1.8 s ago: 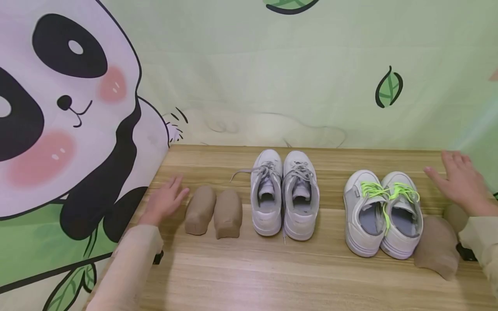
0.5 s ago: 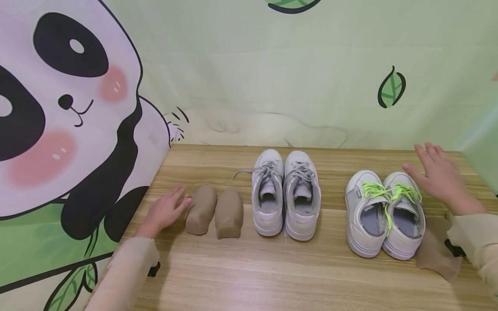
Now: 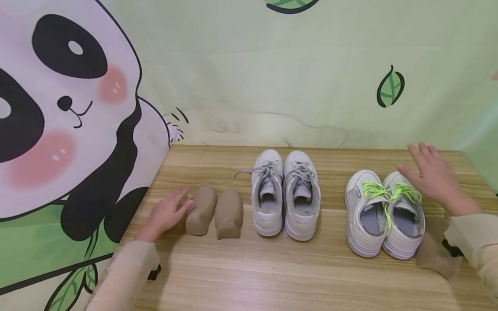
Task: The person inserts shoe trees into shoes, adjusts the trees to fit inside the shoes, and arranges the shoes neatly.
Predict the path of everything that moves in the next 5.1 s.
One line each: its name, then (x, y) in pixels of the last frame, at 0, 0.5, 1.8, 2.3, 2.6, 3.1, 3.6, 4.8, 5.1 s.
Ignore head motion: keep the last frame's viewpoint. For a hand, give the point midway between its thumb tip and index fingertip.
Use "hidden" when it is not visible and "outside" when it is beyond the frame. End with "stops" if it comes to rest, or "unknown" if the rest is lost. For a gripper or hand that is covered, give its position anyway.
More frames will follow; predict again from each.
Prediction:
left hand: (193, 192) (196, 193) (206, 206) (207, 209) (207, 210) (207, 211) stops

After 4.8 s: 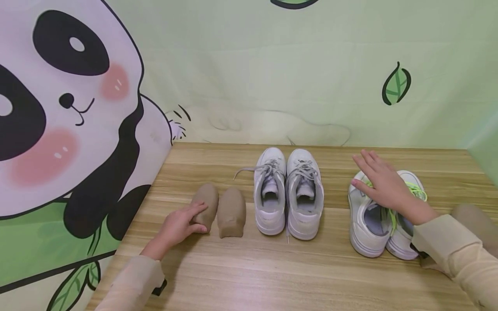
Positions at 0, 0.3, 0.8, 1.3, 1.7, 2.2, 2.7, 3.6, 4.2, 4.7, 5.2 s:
right hand: (342, 167) (338, 168) (333, 169) (327, 171) (323, 172) (321, 173) (320, 173) (318, 174) stops

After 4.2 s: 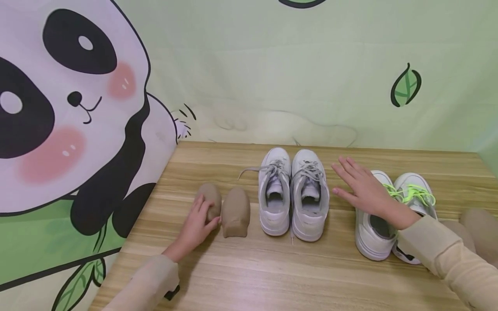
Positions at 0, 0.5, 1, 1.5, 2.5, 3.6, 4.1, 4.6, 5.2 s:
brown shoe tree: (209, 205) (211, 203) (209, 204) (209, 202) (223, 198) (240, 197) (245, 198) (247, 201) (247, 203)
left hand: (217, 206) (216, 206) (214, 207) (213, 206) (223, 202) (237, 205) (241, 206) stops

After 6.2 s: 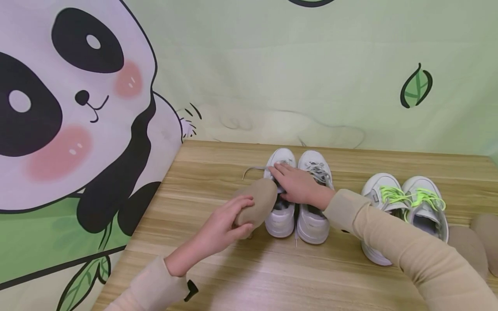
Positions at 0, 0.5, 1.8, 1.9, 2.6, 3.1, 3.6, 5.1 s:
brown shoe tree: (255, 205) (254, 205) (258, 205) (259, 205) (269, 208) (274, 209) (277, 209) (281, 210)
left hand: (251, 209) (251, 209) (253, 208) (254, 208) (262, 209) (267, 206) (274, 202) (278, 200)

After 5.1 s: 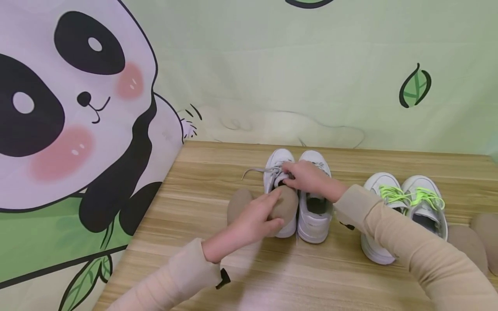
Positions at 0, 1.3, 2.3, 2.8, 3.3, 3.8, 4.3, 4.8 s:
left hand: (277, 199) (282, 211) (283, 227) (284, 217) (287, 213) (294, 209) stops

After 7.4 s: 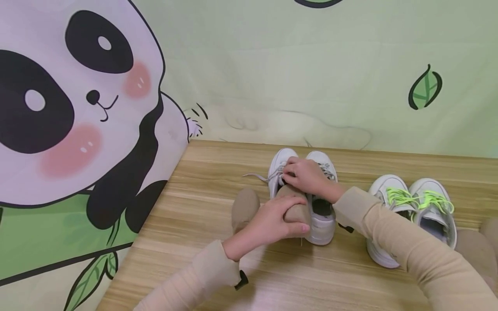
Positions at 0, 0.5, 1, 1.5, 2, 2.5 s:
right hand: (278, 174) (276, 173) (272, 177) (274, 178) (283, 174) (288, 175)

